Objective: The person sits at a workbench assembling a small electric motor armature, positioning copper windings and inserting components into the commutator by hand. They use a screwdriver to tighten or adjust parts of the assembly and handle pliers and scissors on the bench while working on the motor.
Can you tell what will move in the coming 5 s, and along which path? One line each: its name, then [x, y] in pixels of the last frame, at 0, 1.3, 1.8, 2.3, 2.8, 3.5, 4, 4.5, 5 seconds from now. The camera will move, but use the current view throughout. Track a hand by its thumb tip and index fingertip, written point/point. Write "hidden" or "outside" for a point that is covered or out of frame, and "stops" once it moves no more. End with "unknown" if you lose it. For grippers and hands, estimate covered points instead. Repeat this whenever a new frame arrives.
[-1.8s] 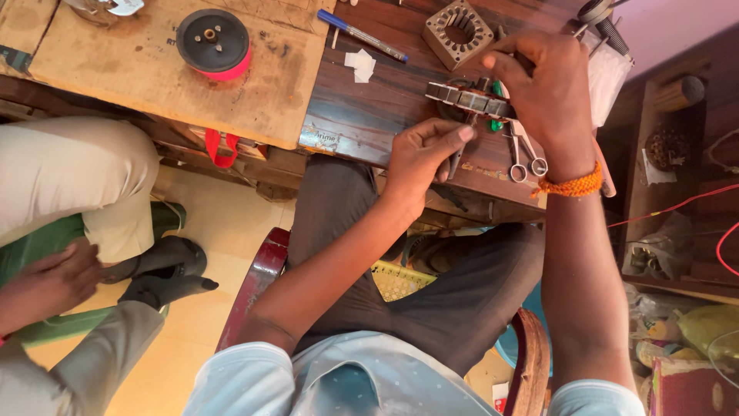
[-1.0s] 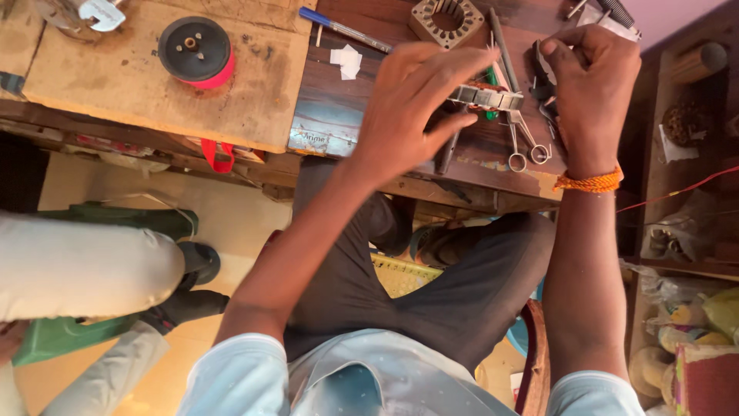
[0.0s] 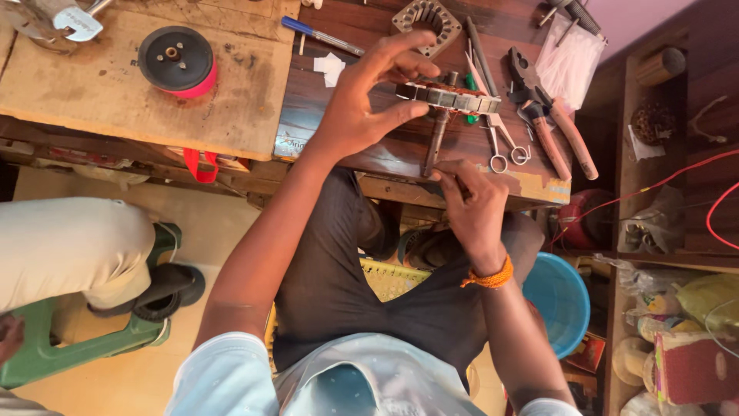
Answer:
green-handled screwdriver: [471, 112] [471, 112] [471, 112] [528, 84] [569, 120] [542, 113] [530, 83] [522, 94] [527, 103]
left hand: [426, 111]/[425, 42] [369, 221]/[368, 210] [388, 189]/[390, 171] [400, 168]/[408, 143] [442, 103]/[444, 69] [442, 108]/[439, 69] [441, 108]/[438, 72] [442, 106]/[450, 67] [444, 109]/[456, 67]
right hand: [439, 173]/[440, 166] [488, 74]/[460, 64] [507, 76]/[469, 71] [550, 52]/[531, 38] [543, 99]/[577, 91] [513, 86]/[554, 98] [500, 70]/[539, 71] [485, 80]/[525, 73] [486, 99]/[523, 93]

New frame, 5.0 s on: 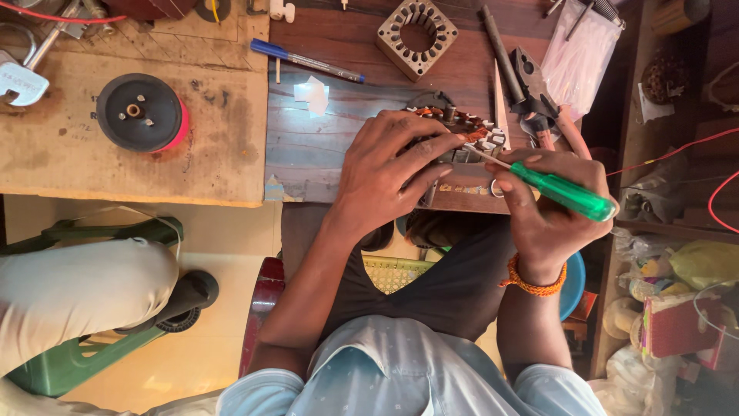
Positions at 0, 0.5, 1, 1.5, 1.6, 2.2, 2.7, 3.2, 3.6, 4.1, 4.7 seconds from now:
copper-wound motor armature on shaft: [447, 134] [447, 135] [446, 136] [444, 137] [443, 138] [443, 138] [444, 137] [444, 142] [448, 141] [442, 142] [445, 149]
green-handled screwdriver: [536, 179] [521, 185] [516, 192] [561, 170] [583, 192] [615, 240] [603, 240] [499, 183] [461, 129] stops
left hand: [446, 169]/[459, 137] [445, 167]/[446, 119] [443, 169]/[448, 137] [437, 170]/[448, 139] [439, 176]/[445, 141] [454, 153]/[463, 147] [457, 144]/[458, 141] [455, 144]/[458, 133] [416, 195]/[451, 146] [429, 172]/[455, 145] [446, 180]/[460, 146]
right hand: [492, 167]/[532, 164] [482, 166]/[514, 163] [481, 175]/[515, 168] [563, 178]/[553, 158] [591, 204]/[576, 180] [622, 250]/[599, 235] [609, 252]/[587, 239] [495, 187]/[509, 164] [488, 172]/[497, 157] [442, 180]/[450, 173] [484, 191]/[477, 182]

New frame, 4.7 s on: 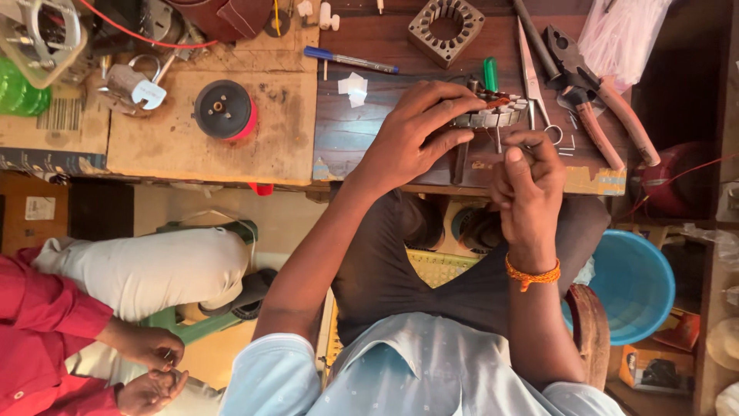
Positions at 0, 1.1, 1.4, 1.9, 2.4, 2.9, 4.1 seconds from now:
left hand: [471, 139]/[481, 102] [455, 157]/[485, 142] [463, 152]/[473, 145] [460, 149]/[453, 144] [463, 145]/[466, 139] [451, 147]/[441, 142] [465, 136]/[471, 99]
right hand: [512, 150]/[507, 144] [484, 162]/[489, 146] [504, 180]/[504, 161] [482, 110]/[488, 106] [485, 73]/[487, 66] [523, 60]/[520, 55] [461, 190]/[458, 182]

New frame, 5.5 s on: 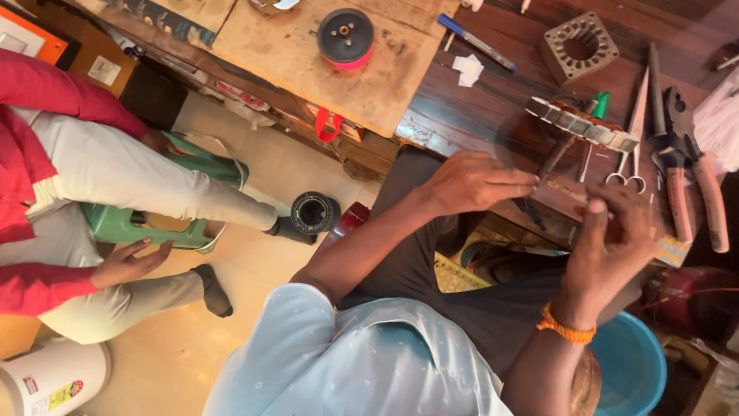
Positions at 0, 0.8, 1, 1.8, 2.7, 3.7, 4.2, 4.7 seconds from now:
left hand: [512, 192]/[534, 189] [443, 183]/[462, 175] [213, 117]/[184, 97] [536, 203]/[587, 187] [537, 159]/[543, 148] [555, 145]/[551, 147] [561, 138]/[608, 92] [554, 138]/[599, 102]
right hand: [597, 198]/[595, 191] [595, 147]/[601, 148] [576, 147]/[581, 146] [562, 168]/[568, 162] [580, 187]/[587, 179] [631, 91]/[640, 89] [661, 155]/[665, 156] [575, 178]/[584, 175]

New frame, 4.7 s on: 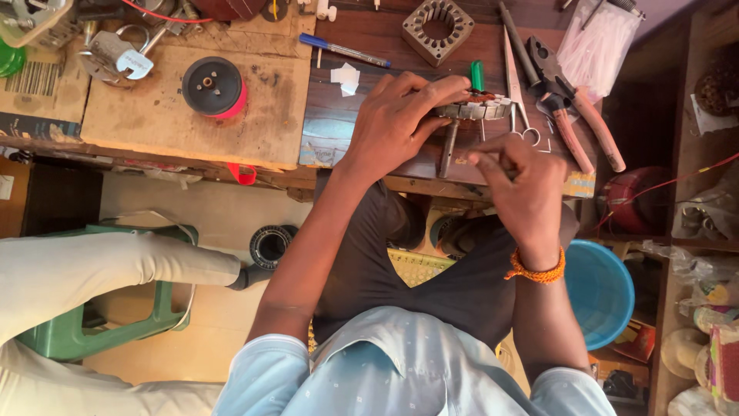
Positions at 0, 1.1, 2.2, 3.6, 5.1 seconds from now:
left hand: [444, 121]/[464, 80] [441, 153]/[456, 149] [449, 137]/[454, 136] [442, 145]/[461, 136] [462, 126]/[462, 80]
right hand: [474, 153]/[481, 147] [456, 172]/[460, 163] [478, 56]/[492, 54] [463, 161]/[467, 154] [486, 132]/[493, 125]

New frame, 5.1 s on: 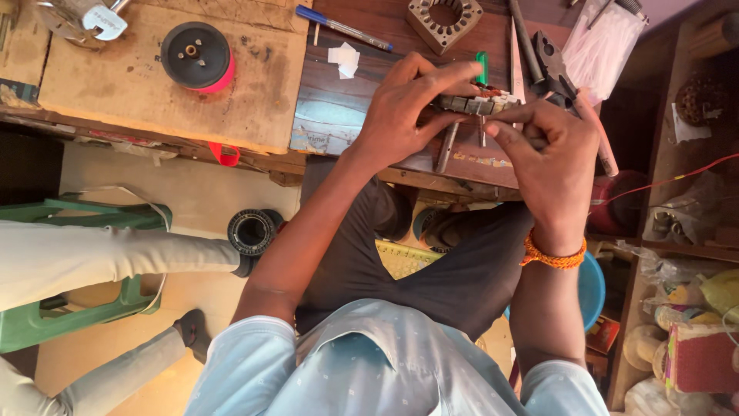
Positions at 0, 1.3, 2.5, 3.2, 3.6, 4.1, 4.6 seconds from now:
left hand: [466, 119]/[473, 71] [446, 120]/[445, 122] [454, 124]/[476, 84] [449, 127]/[439, 127] [448, 124]/[439, 126] [453, 116]/[445, 108] [461, 121]/[465, 45]
right hand: [490, 127]/[498, 120] [472, 73]/[477, 66] [463, 144]/[466, 140] [468, 87]/[475, 82] [471, 75]/[478, 71] [488, 61]/[490, 62] [496, 120]/[500, 117]

